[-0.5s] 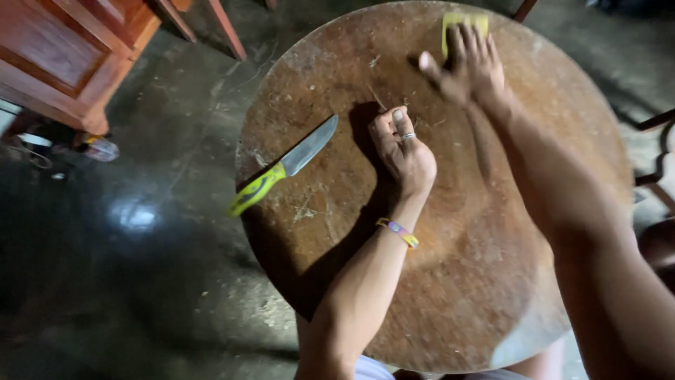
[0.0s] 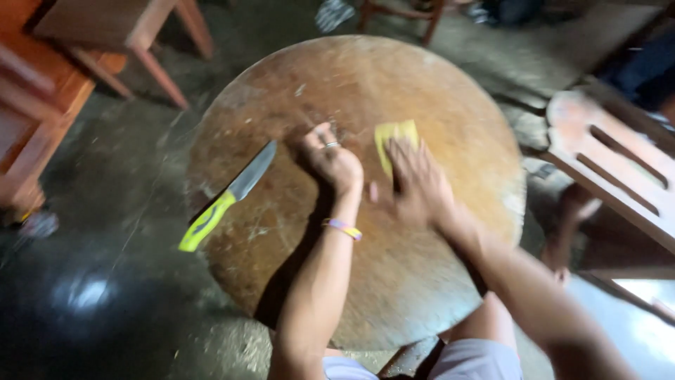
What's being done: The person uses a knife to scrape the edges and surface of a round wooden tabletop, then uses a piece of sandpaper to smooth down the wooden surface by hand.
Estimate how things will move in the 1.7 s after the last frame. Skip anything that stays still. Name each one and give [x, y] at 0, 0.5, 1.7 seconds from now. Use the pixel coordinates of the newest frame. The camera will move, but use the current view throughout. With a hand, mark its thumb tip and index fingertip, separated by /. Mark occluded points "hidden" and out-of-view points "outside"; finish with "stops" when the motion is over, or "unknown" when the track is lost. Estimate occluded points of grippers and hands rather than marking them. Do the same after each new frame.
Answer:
yellow sandpaper sheet: [398, 148] [429, 228] [417, 233]
right hand: [377, 189]/[391, 143] [399, 279]/[414, 221] [399, 281]/[404, 230]

